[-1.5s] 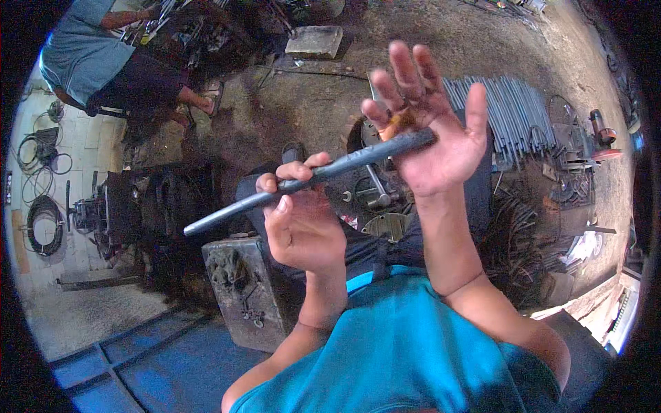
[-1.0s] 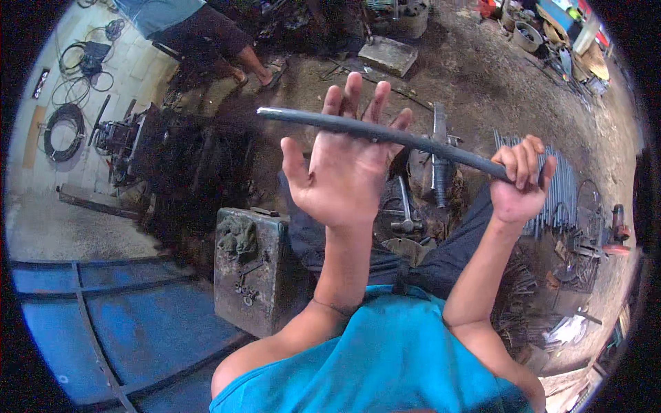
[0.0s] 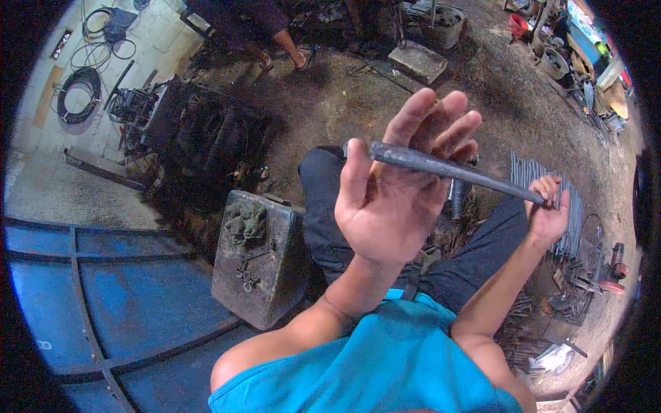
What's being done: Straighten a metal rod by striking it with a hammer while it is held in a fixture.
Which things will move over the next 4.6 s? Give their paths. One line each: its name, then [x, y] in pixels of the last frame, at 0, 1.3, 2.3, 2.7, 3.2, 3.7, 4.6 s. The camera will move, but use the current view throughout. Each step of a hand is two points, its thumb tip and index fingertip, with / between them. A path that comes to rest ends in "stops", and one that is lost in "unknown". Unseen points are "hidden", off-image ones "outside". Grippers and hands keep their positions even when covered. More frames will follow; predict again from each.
gray metal rod: [465, 173] [468, 187] [470, 207] [474, 214] [471, 214] [470, 181] [494, 174]
left hand: [356, 137]/[426, 87] [318, 147]/[378, 88] [307, 151]/[365, 77] unknown
right hand: [567, 188]/[561, 180] [577, 210]/[573, 182] [583, 228]/[593, 187] [584, 229]/[595, 187] [588, 220]/[595, 185] [582, 204]/[580, 168] [585, 210]/[580, 171]

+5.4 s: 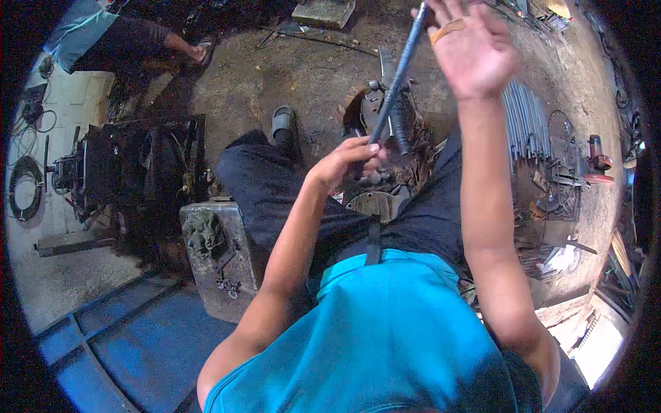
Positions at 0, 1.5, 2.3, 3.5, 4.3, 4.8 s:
gray metal rod: [398, 81] [329, 91] stops
left hand: [368, 145]/[382, 151] [346, 114]/[367, 119] [365, 122]/[386, 136] [434, 67]/[437, 81] [452, 107]/[453, 100] [448, 101]/[448, 95]
right hand: [491, 10]/outside [440, 113]/[422, 109] [457, 133]/[446, 131] [483, 128]/[479, 129] [466, 153]/[473, 157] [458, 158]/[464, 157]

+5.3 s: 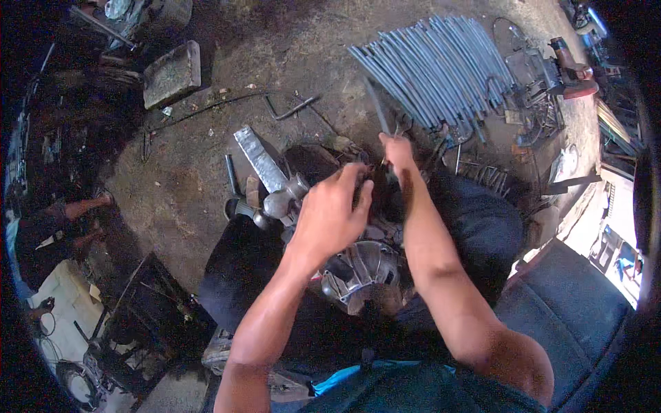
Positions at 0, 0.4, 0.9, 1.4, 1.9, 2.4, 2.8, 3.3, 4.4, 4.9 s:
gray metal rod: [380, 114] [384, 177] [307, 269] [294, 250] [337, 251] [334, 250] [332, 215] [325, 207] [247, 226] [239, 228]
left hand: [368, 186]/[362, 171] [360, 173]/[337, 149] [173, 268]/[193, 236] [240, 286]/[236, 261] [297, 296]/[293, 276] [325, 265]/[318, 260] [321, 267]/[314, 264] [314, 261]/[311, 263] [256, 264]/[269, 279] [251, 265]/[266, 276]
right hand: [384, 134]/[385, 144] [381, 207]/[381, 220] [378, 282]/[385, 264] [373, 223]/[371, 211] [403, 200]/[394, 190] [374, 247]/[366, 232] [476, 181]/[423, 177] [434, 205]/[419, 163] [413, 206]/[404, 152] [398, 209]/[388, 185]

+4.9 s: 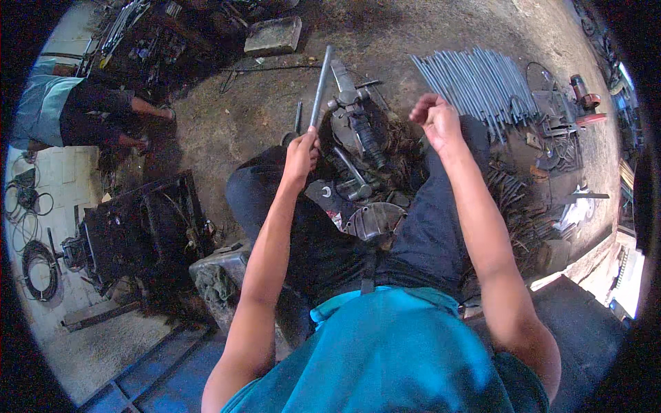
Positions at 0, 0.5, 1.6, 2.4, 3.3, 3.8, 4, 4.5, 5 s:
gray metal rod: [319, 95] [314, 98] [326, 101] [316, 106] [345, 136] [357, 158] [358, 159] [359, 159] [365, 159]
ball-peen hammer with black grip: [362, 122] [362, 122] [357, 119] [376, 119] [375, 122] [375, 120] [376, 119] [373, 115] [371, 114]
left hand: [312, 129]/[316, 146] [310, 128]/[314, 144] [317, 129]/[321, 147] [322, 125]/[322, 139] [350, 154]/[350, 168] [360, 168]/[369, 192] [360, 168]/[370, 193] [361, 169]/[372, 192] [368, 171]/[374, 194]
right hand: [425, 113]/[420, 93] [395, 120]/[390, 123] [361, 143]/[368, 106] [378, 137]/[376, 122] [372, 143]/[376, 141] [372, 141]/[376, 137] [374, 141]/[377, 139] [369, 135]/[372, 132] [370, 131]/[374, 127]

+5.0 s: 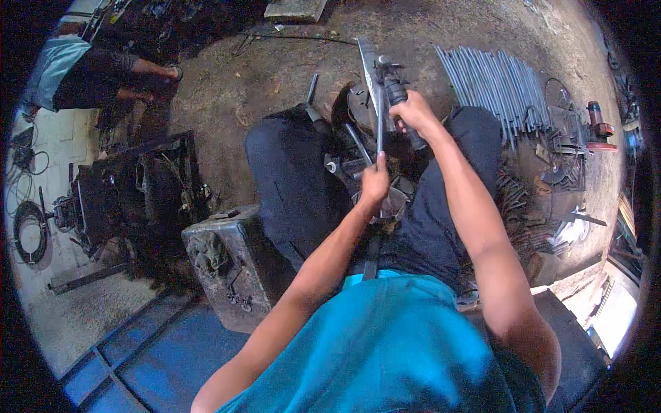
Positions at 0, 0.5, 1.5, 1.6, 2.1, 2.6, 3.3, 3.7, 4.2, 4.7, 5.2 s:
gray metal rod: [381, 139] [386, 138] [384, 135] [385, 134] [386, 134] [386, 137] [387, 136] [388, 136] [388, 134] [366, 157] [364, 139]
ball-peen hammer with black grip: [398, 95] [401, 93] [401, 97] [402, 97] [401, 96] [393, 94] [393, 90] [399, 93] [429, 72] [411, 59] [442, 87]
left hand: [383, 151]/[384, 176] [388, 141]/[396, 153] [385, 136]/[396, 158] [387, 137]/[398, 159] [387, 139]/[399, 159] [386, 138]/[397, 158] [387, 139]/[397, 160] [388, 140]/[398, 162] [388, 141]/[400, 163] [366, 145]/[385, 158] [367, 143]/[381, 163]
right hand: [392, 112]/[396, 109] [394, 112]/[398, 110] [402, 115]/[412, 103] [398, 113]/[409, 103] [403, 114]/[415, 98] [407, 108]/[408, 92] [410, 104]/[409, 88] [404, 112]/[409, 106] [413, 68]/[408, 82] [425, 61]/[427, 73] [440, 64]/[440, 75]

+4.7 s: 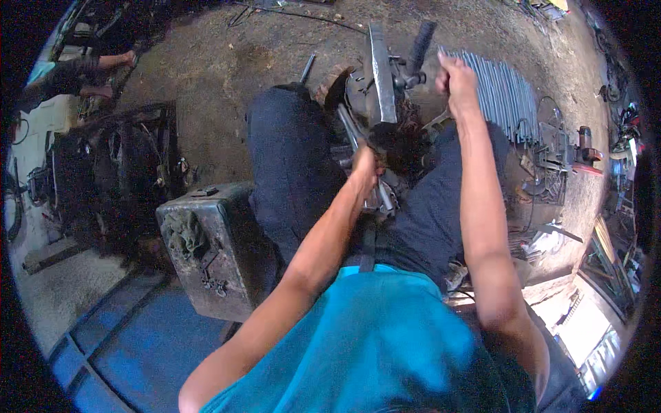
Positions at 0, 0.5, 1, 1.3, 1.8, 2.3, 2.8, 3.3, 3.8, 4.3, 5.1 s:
gray metal rod: [359, 145] [362, 126] [373, 125] [373, 137] [379, 127] [391, 115] [384, 127] [383, 126] [387, 131] [374, 153] [388, 127]
ball-peen hammer with black grip: [418, 54] [443, 86] [443, 86] [443, 86] [451, 101] [469, 74] [445, 129] [424, 98] [427, 79] [432, 94] [448, 56]
left hand: [360, 133]/[378, 148] [365, 131]/[376, 153] [376, 143]/[381, 164] [380, 154]/[381, 174] [385, 144]/[388, 165] [391, 124]/[393, 147] [385, 124]/[389, 138] [383, 130]/[378, 150] [389, 132]/[388, 150] [372, 143]/[386, 155] [386, 133]/[387, 157]
right hand: [439, 59]/[439, 71] [451, 64]/[449, 74] [446, 107]/[442, 115] [445, 98]/[433, 108] [450, 113]/[446, 114] [449, 65]/[446, 67] [409, 132]/[411, 124] [409, 113]/[414, 108] [415, 93]/[421, 86] [424, 107]/[429, 103] [423, 74]/[429, 67]

